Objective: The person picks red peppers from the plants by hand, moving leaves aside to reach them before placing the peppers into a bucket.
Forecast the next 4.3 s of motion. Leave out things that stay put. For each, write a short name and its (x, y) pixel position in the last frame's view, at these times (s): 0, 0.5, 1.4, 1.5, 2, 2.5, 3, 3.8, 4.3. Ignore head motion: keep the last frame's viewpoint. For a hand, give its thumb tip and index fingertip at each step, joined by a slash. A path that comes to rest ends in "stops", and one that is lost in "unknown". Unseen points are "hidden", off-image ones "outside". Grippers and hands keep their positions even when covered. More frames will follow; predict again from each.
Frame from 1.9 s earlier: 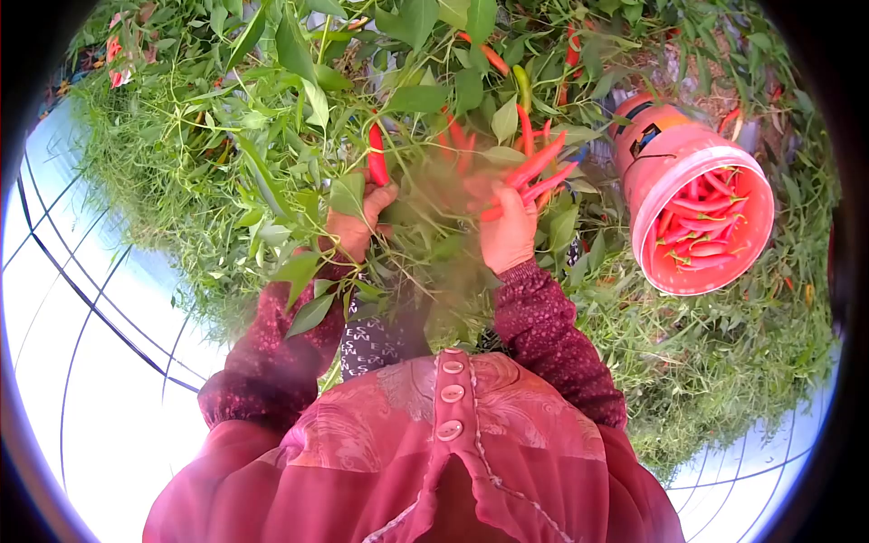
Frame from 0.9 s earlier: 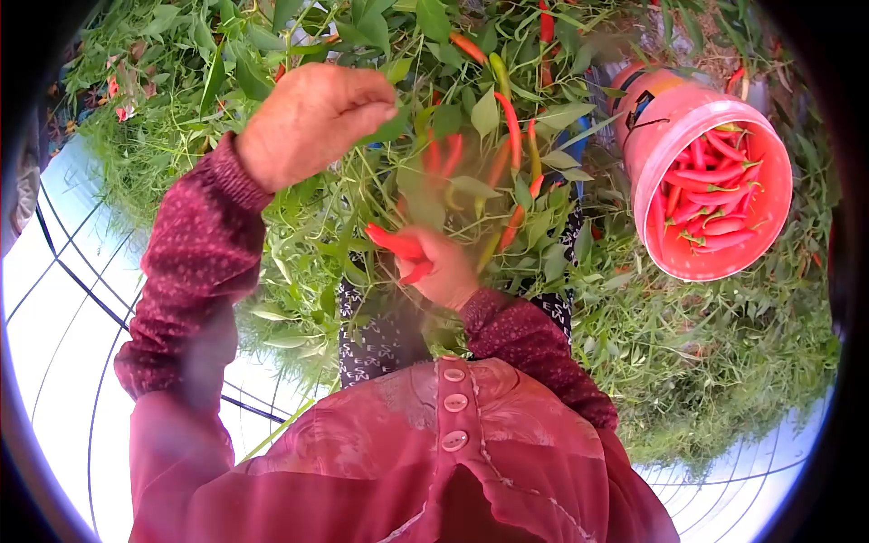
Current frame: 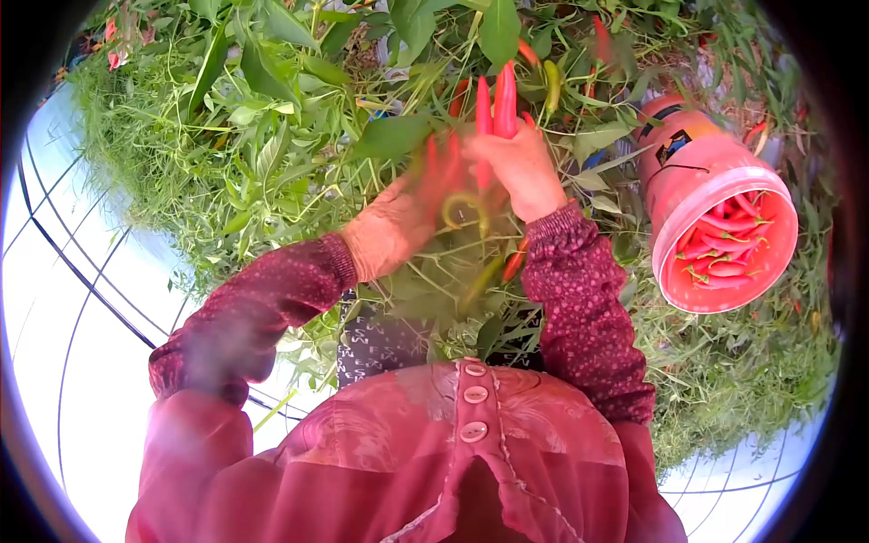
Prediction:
bunch of red peppers: (497, 115) (462, 131) (452, 124) (453, 125) (461, 122) (596, 147) (746, 242) hidden hidden
left hand: (420, 238)/(436, 218) (413, 247)/(430, 231) (426, 242)/(441, 226) (427, 243)/(443, 225) (427, 242)/(445, 223) (455, 218)/(467, 205) (451, 227)/(457, 216) (431, 238)/(455, 217) (416, 250)/(436, 231)
right hand: (473, 143)/(473, 140) (438, 172)/(443, 165) (424, 167)/(426, 155) (428, 170)/(430, 160) (429, 168)/(429, 152) (585, 141)/(599, 129) (749, 243)/(761, 228) (575, 161)/(564, 145) (438, 183)/(433, 178)

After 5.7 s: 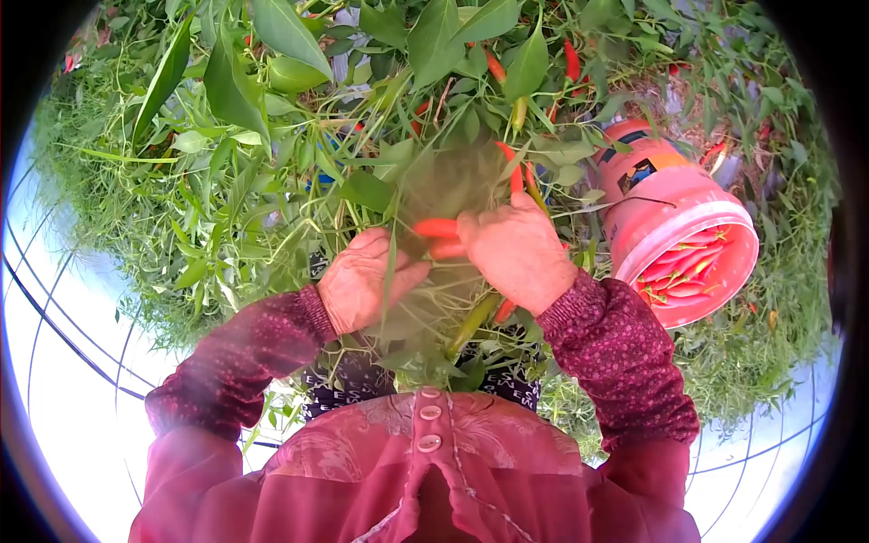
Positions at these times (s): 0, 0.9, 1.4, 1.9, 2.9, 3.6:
bunch of red peppers: (445, 238) (524, 171) (506, 179) (611, 221) hidden hidden
left hand: (397, 285)/(422, 267) (401, 280)/(414, 271) (402, 285)/(416, 273) (419, 281)/(439, 269) (403, 282)/(424, 266) (453, 187)/(457, 185)
right hand: (478, 240)/(484, 236) (523, 201)/(528, 183) (495, 196)/(497, 189) (593, 224)/(607, 206) (432, 231)/(422, 203) (402, 265)/(400, 252)

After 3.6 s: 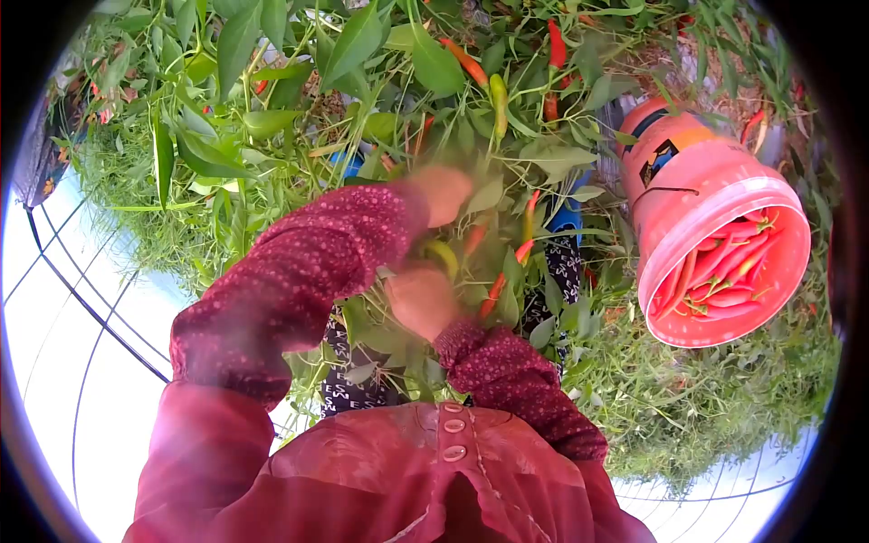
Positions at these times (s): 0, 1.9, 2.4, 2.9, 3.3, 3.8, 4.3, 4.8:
curved red pepper: hidden (494, 197) (571, 114) (582, 155) (594, 190) (569, 199) (559, 190) (547, 162)
bunch of red peppers: (557, 45) (557, 45) (557, 45) (557, 45) (557, 45) (557, 45) (621, 85) (652, 197)
left hand: (444, 203)/(452, 200) (486, 201)/(486, 174) (543, 123)/(556, 104) (554, 145)/(552, 117) (564, 177)/(574, 136) (552, 183)/(565, 138) (544, 172)/(555, 131) (521, 148)/(538, 114)
right hand: (391, 285)/(391, 273) (440, 264)/(442, 246) (389, 303)/(400, 270) (392, 320)/(382, 296) (416, 304)/(408, 280) (602, 117)/(607, 96) (588, 108)/(597, 99) (614, 173)/(614, 170)

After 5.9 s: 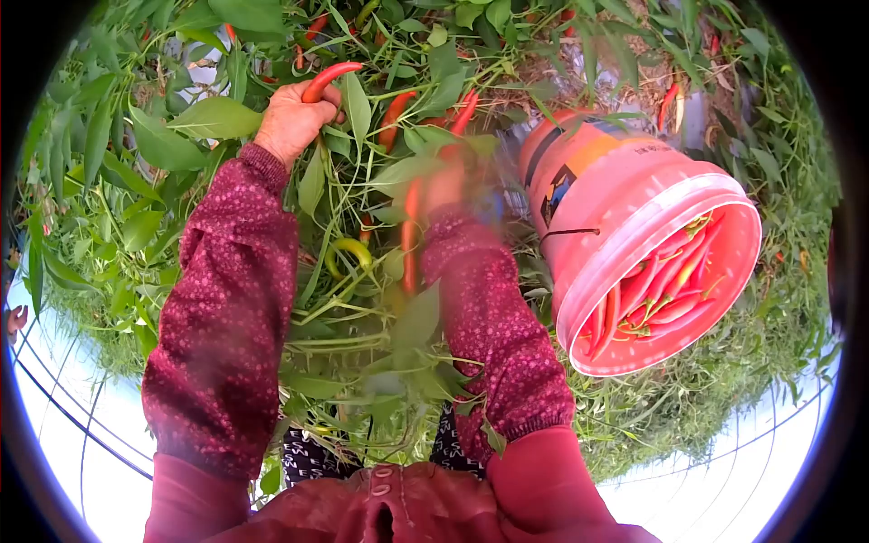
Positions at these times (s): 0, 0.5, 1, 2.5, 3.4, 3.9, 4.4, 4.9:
curved red pepper: (330, 76) (332, 77) (366, 116) (456, 86) (359, 163) hidden hidden hidden
bunch of red peppers: (460, 122) (459, 125) (416, 235) hidden (433, 133) (460, 152) (371, 238) (364, 239)
left hand: (331, 110)/(342, 100) (331, 109)/(343, 101) (349, 118)/(365, 99) (448, 110)/(443, 113) (354, 173)/(358, 149) (378, 148)/(386, 136) (451, 163)/(458, 165) (441, 124)/(435, 116)
right hand: (432, 150)/(430, 143) (416, 159)/(415, 154) (382, 251)/(392, 236) (332, 271)/(341, 271) (393, 184)/(393, 162) (398, 177)/(405, 167) (350, 255)/(361, 239) (347, 257)/(358, 237)

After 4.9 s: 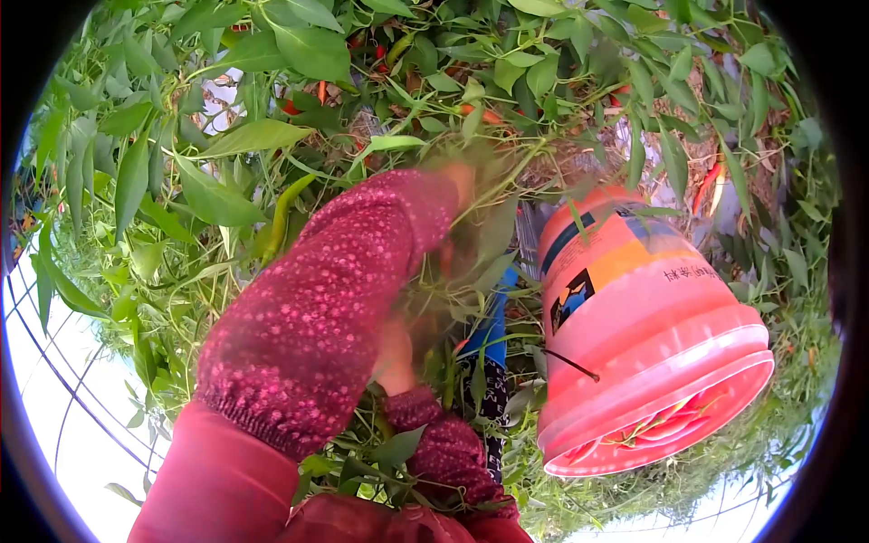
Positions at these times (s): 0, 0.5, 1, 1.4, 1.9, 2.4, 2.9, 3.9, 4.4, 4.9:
bunch of red peppers: (361, 322) (354, 323) (418, 296) (443, 275) (369, 317) (357, 294) (299, 316) (298, 330) hidden hidden
red pepper: hidden hidden (414, 98) (405, 285) hidden hidden hidden hidden hidden hidden
bunch of red peppers: hidden hidden hidden hidden hidden hidden hidden (448, 222) (456, 309) (463, 409)
left hand: (464, 191)/(460, 178) (461, 193)/(454, 187) (384, 142)/(391, 159) (353, 330)/(342, 321) (468, 245)/(477, 237) (425, 223)/(433, 214) (415, 235)/(435, 222) (407, 236)/(413, 228) (438, 240)/(436, 232) (434, 374)/(444, 360)
right hand: (345, 330)/(360, 307) (348, 332)/(358, 310) (370, 305)/(379, 284) (413, 289)/(409, 274) (350, 307)/(357, 291) (341, 328)/(349, 308) (313, 350)/(338, 323) (316, 356)/(333, 327) (310, 358)/(314, 343) (292, 370)/(301, 345)

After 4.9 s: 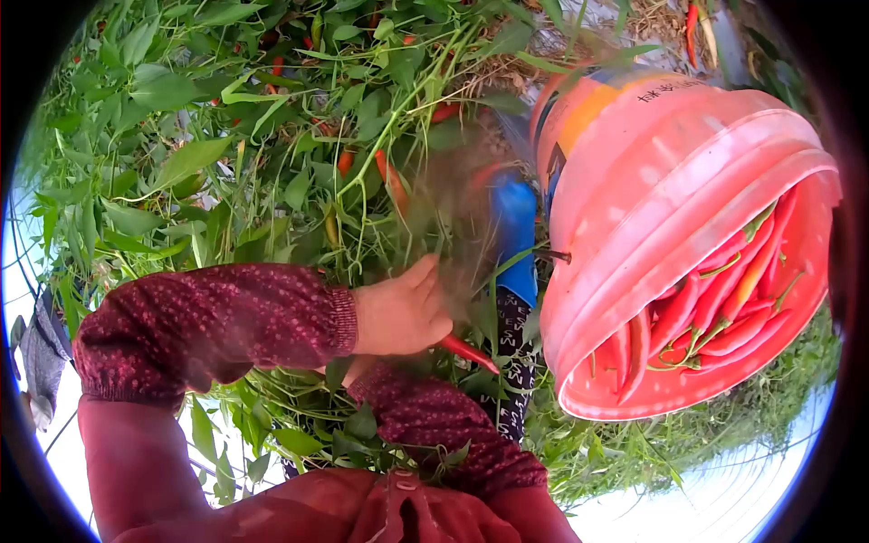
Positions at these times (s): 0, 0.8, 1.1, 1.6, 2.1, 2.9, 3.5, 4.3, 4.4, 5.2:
bunch of red peppers: hidden (234, 301) (246, 308) (268, 321) hidden hidden hidden (325, 319) (347, 306) (702, 473)
bunch of red peppers: (466, 352) (469, 125) (472, 178) (401, 268) (495, 277) (448, 206) (455, 212) (496, 405) (444, 371) (445, 481)
left hand: (422, 315)/(428, 298) (440, 127)/(436, 106) (423, 177)/(425, 164) (379, 237)/(386, 229) (450, 261)/(452, 249) (409, 211)/(410, 198) (428, 217)/(437, 190) (455, 400)/(465, 376) (418, 384)/(419, 355) (497, 537)/(476, 458)
right hand: (292, 343)/(297, 318) (296, 330)/(293, 310) (296, 333)/(297, 301) (302, 327)/(304, 298) (304, 342)/(288, 318) (294, 340)/(291, 317) (290, 343)/(284, 318) (335, 326)/(343, 306) (335, 323)/(351, 300) (589, 481)/(702, 410)

